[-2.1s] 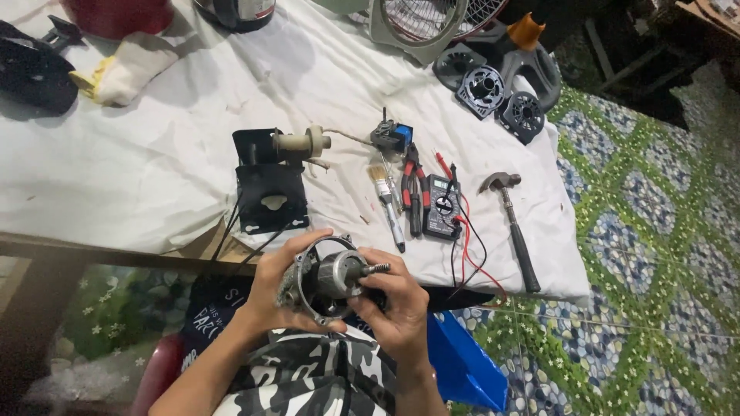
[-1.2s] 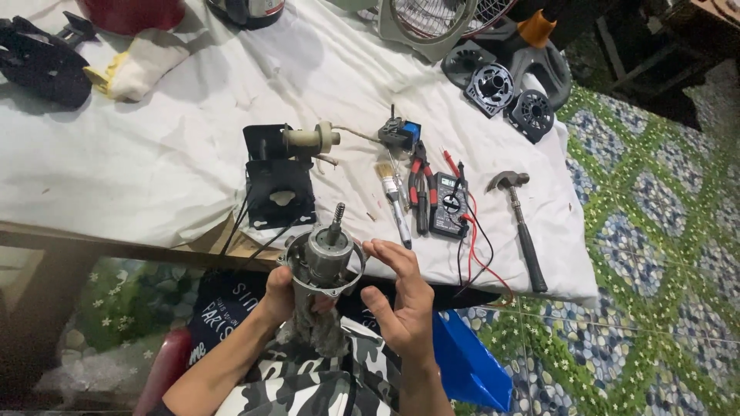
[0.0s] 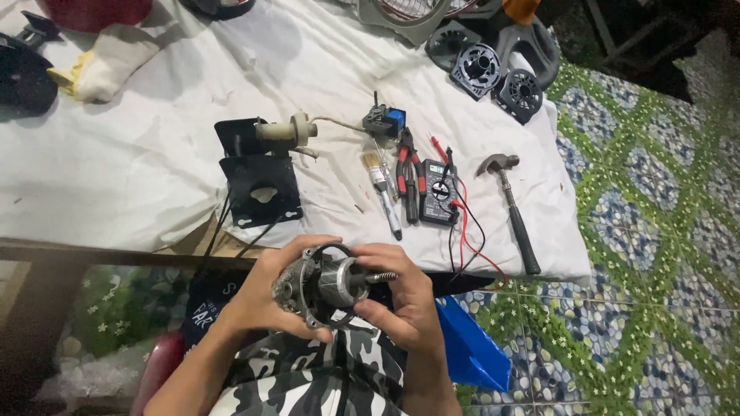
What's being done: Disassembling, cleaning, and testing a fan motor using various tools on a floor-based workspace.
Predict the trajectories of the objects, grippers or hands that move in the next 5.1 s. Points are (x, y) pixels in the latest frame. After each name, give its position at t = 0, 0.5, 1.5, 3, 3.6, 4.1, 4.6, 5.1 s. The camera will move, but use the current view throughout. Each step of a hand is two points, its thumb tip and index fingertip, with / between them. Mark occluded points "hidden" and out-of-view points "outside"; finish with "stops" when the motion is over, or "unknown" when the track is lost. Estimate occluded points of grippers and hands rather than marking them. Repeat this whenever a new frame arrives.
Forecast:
metal motor rotor with shaft and end housing: (328, 284) (326, 288) (298, 225) (315, 261) (308, 262) (298, 254) stops
claw hammer with black grip: (512, 207) (512, 207) (512, 207) (393, 262) (400, 273) (419, 320) (458, 285) (398, 276)
left hand: (329, 339)/(337, 243) (314, 343)/(337, 251) (259, 231)/(307, 239) (301, 303)/(326, 244) (287, 303)/(319, 235) (283, 303)/(306, 239) (273, 297)/(305, 231) (266, 299)/(310, 238)
right hand: (357, 308)/(361, 262) (329, 327)/(349, 269) (418, 211)/(432, 195) (432, 287)/(418, 270) (427, 301)/(416, 287) (424, 341)/(423, 306) (457, 306)/(444, 283) (425, 297)/(414, 273)

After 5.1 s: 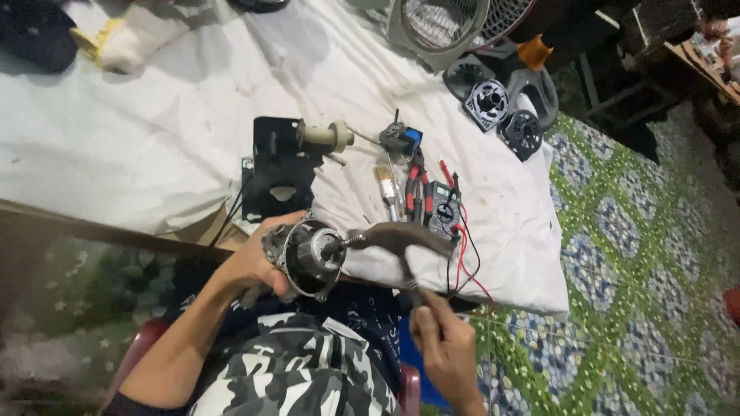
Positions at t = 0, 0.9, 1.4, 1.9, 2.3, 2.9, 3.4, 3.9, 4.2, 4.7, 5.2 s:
metal motor rotor with shaft and end housing: (314, 254) (317, 248) (332, 247) (339, 252) (340, 271) (350, 275) (352, 266) (362, 260) (374, 255) (370, 257) (339, 235)
grey cleaning rag: hidden (299, 322) (310, 322) (305, 314) (301, 309) (314, 269) (321, 268) (334, 267) (325, 258) (332, 266) (298, 287)
claw hammer with black grip: (410, 289) (501, 240) stops
left hand: (283, 292)/(325, 238) (276, 227)/(350, 240) (282, 222)/(346, 241) (304, 256)/(332, 270) (315, 292)/(349, 252) (338, 318)/(357, 255) (358, 311)/(356, 233) (355, 305)/(355, 227) (348, 301)/(349, 235) (355, 290)/(357, 259) (337, 277)/(330, 237)
right hand: (423, 312)/(415, 288) (495, 244)/(504, 237) (432, 246)/(453, 221) (336, 298)/(358, 226) (350, 319)/(366, 269) (356, 311)/(385, 270) (358, 280)/(391, 240) (375, 259)/(387, 243) (389, 254)/(400, 239) (385, 264)/(399, 233) (416, 290)/(405, 250)

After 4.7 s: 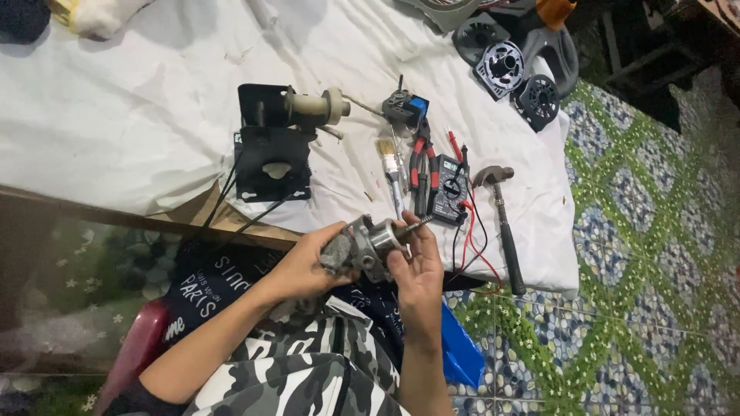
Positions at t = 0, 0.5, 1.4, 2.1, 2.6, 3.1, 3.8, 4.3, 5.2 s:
metal motor rotor with shaft and end housing: (376, 244) (339, 222) (379, 230) (405, 235) (393, 229) (361, 221) (369, 248) (475, 220) (471, 154)
grey cleaning rag: (335, 255) (292, 278) (293, 264) (364, 180) (354, 183) stops
left hand: (361, 278)/(362, 246) (342, 265)/(333, 224) (335, 252)/(336, 230) (375, 189)/(381, 163) (392, 279)/(391, 204) (351, 242)/(355, 187) (380, 278)/(363, 201) (358, 250)/(351, 200) (346, 230)/(343, 199)
right hand: (391, 252)/(406, 218) (424, 280)/(412, 236) (417, 224)/(400, 221) (433, 229)/(410, 221) (428, 237)/(407, 223) (416, 248)/(397, 236) (355, 286)/(396, 230) (464, 228)/(505, 216) (474, 164)/(489, 127)

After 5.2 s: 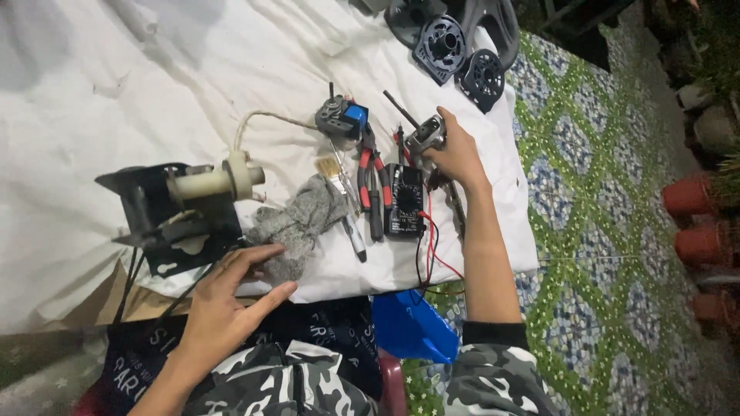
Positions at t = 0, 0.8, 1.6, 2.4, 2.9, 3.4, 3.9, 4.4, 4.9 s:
grey cleaning rag: (296, 226) (296, 226) (296, 226) (296, 226) (293, 202) (260, 205) (295, 198) stops
small paintbrush: (345, 206) (345, 206) (345, 206) (345, 206) (345, 206) (325, 208) (345, 213) (344, 218) (257, 252)
black fan mounting bracket with cream plastic neck: (179, 213) (179, 213) (179, 213) (179, 213) (179, 213) (179, 213) (179, 213) (128, 202) (113, 197)
left hand: (291, 292)/(280, 253) (314, 269)/(301, 219) (312, 279)/(286, 229) (346, 275)/(298, 215) (322, 274)/(292, 222) (310, 289)/(236, 229) (234, 254)/(111, 204) (77, 207)/(106, 134) outside/(96, 128)
right hand: (429, 156)/(441, 109) (418, 219)/(432, 202) (422, 210)/(430, 187) (428, 255)/(441, 232) (388, 226)/(407, 200) (323, 233)/(333, 208) (348, 232)/(358, 222) (346, 248)/(352, 225) (275, 271)/(263, 249)

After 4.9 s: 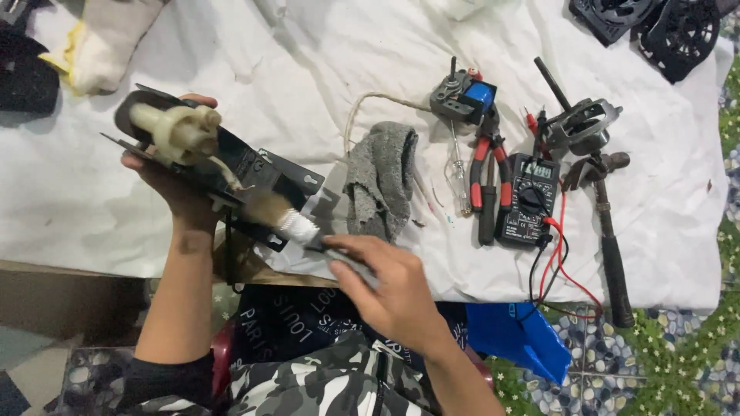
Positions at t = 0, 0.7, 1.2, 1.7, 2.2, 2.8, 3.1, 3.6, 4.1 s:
grey cleaning rag: (380, 179) (380, 179) (380, 179) (365, 208) (376, 222) stops
small paintbrush: (318, 240) (339, 194) (394, 186) (398, 204) (397, 193) (475, 205) (351, 234) (300, 232) (314, 252)
black fan mounting bracket with cream plastic neck: (220, 168) (234, 162) (290, 164) (291, 164) (283, 166) (266, 168) (260, 158) (246, 158) (262, 159)
left hand: (119, 163)/(203, 107) (116, 144)/(194, 98) (280, 202)/(238, 127) (294, 217)/(246, 136) (283, 214)/(237, 126) (209, 196)/(227, 108) (194, 157)/(226, 95) (174, 161)/(215, 96) (202, 175)/(225, 100)
right hand: (338, 259)/(329, 235) (346, 227)/(334, 206) (389, 212)/(390, 186) (295, 220)/(304, 228) (389, 227)/(416, 204) (490, 227)/(501, 216) (387, 230)/(396, 215) (308, 209)/(314, 185) (328, 226)/(336, 218)

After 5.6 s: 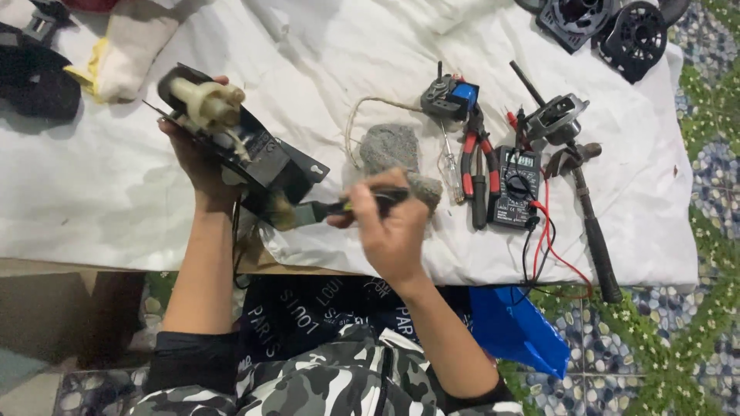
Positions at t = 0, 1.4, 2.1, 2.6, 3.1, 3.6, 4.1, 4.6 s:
small paintbrush: (330, 209) (304, 254) (366, 191) (356, 214) (340, 218) (335, 214) (396, 220) (298, 204)
black fan mounting bracket with cream plastic neck: (240, 147) (239, 149) (243, 152) (250, 183) (254, 190) (255, 193) (277, 129) (275, 133)
left hand: (159, 128)/(223, 82) (159, 133)/(221, 84) (166, 134)/(229, 86) (176, 135)/(275, 120) (183, 157)/(276, 134) (257, 188)/(297, 132) (251, 122)/(243, 72) (269, 150)/(225, 82)
right hand: (364, 181)/(365, 182) (314, 267)/(328, 272) (370, 218)/(379, 214) (358, 222)/(374, 227) (336, 212)/(348, 217) (335, 211)/(349, 214) (403, 246)/(413, 236) (308, 259)/(292, 242)

